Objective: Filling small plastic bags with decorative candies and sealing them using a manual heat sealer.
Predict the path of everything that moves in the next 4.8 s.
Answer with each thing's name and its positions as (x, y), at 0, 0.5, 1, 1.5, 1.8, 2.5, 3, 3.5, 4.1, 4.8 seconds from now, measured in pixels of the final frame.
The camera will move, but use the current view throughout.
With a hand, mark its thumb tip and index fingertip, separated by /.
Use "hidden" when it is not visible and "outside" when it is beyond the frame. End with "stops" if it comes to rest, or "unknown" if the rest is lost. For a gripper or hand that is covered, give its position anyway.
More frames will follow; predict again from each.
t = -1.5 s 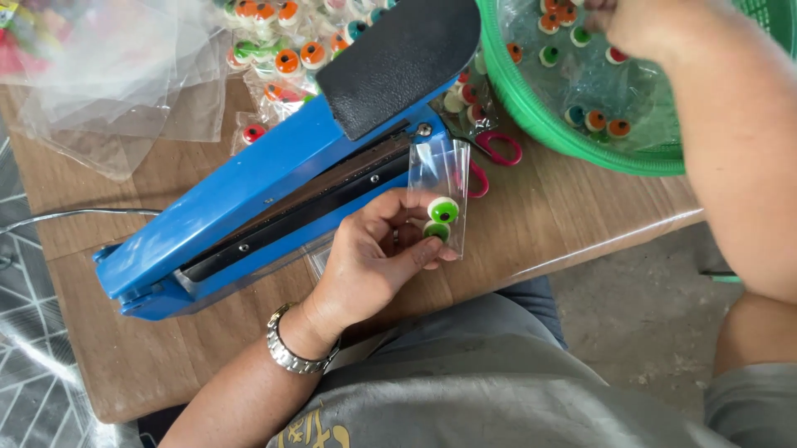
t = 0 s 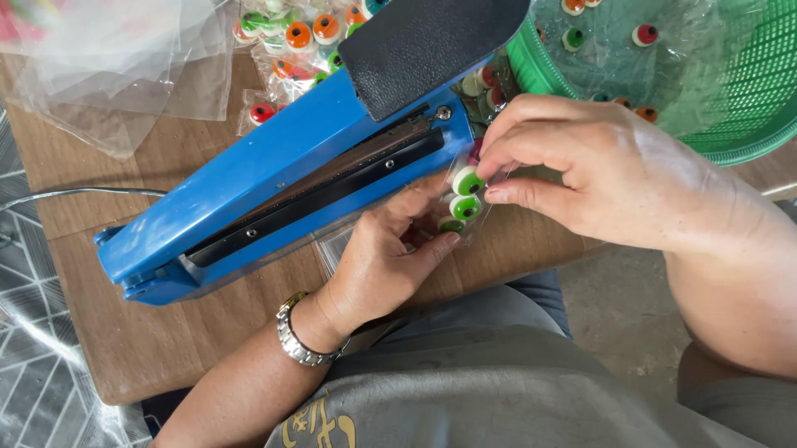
small clear bag of green eyeball candies: (466, 199) (470, 202) (437, 200) (416, 255) (390, 245) (365, 210) stops
green and white eyeball candy: (467, 182) (472, 187) (435, 201) (419, 247) (383, 226) (348, 188) stops
blue heat sealer with black-handled lever: (311, 152) (311, 152) (311, 152) (311, 152) (311, 152) (304, 171) (300, 182) stops
left hand: (462, 240)/(462, 173) (461, 241)/(466, 180) (445, 217)/(439, 195) (396, 257)/(388, 260) (406, 281)/(408, 243) (382, 237)/(390, 226) (385, 241)/(392, 226) (410, 263)/(418, 249) (405, 258)/(408, 246) (400, 255)/(402, 244)
right hand: (491, 192)/(479, 170) (482, 194)/(491, 143) (445, 197)/(456, 190) (437, 200)/(454, 175) (401, 184)/(415, 154) unknown

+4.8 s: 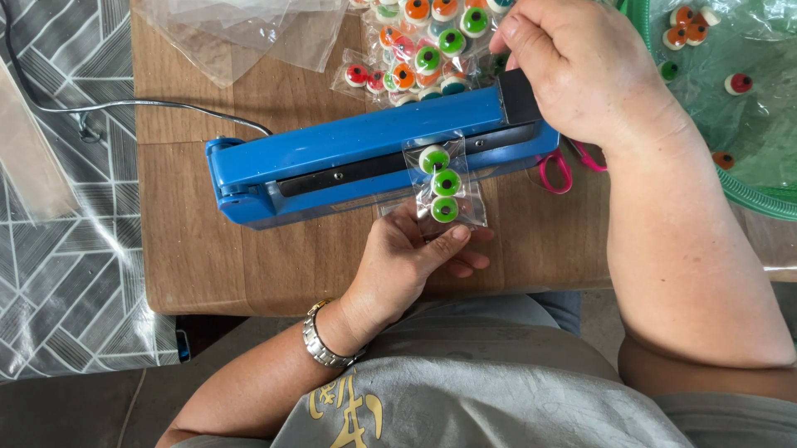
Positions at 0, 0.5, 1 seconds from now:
left hand: (467, 230)/(467, 222) (461, 221)/(468, 219) (457, 216)/(468, 218)

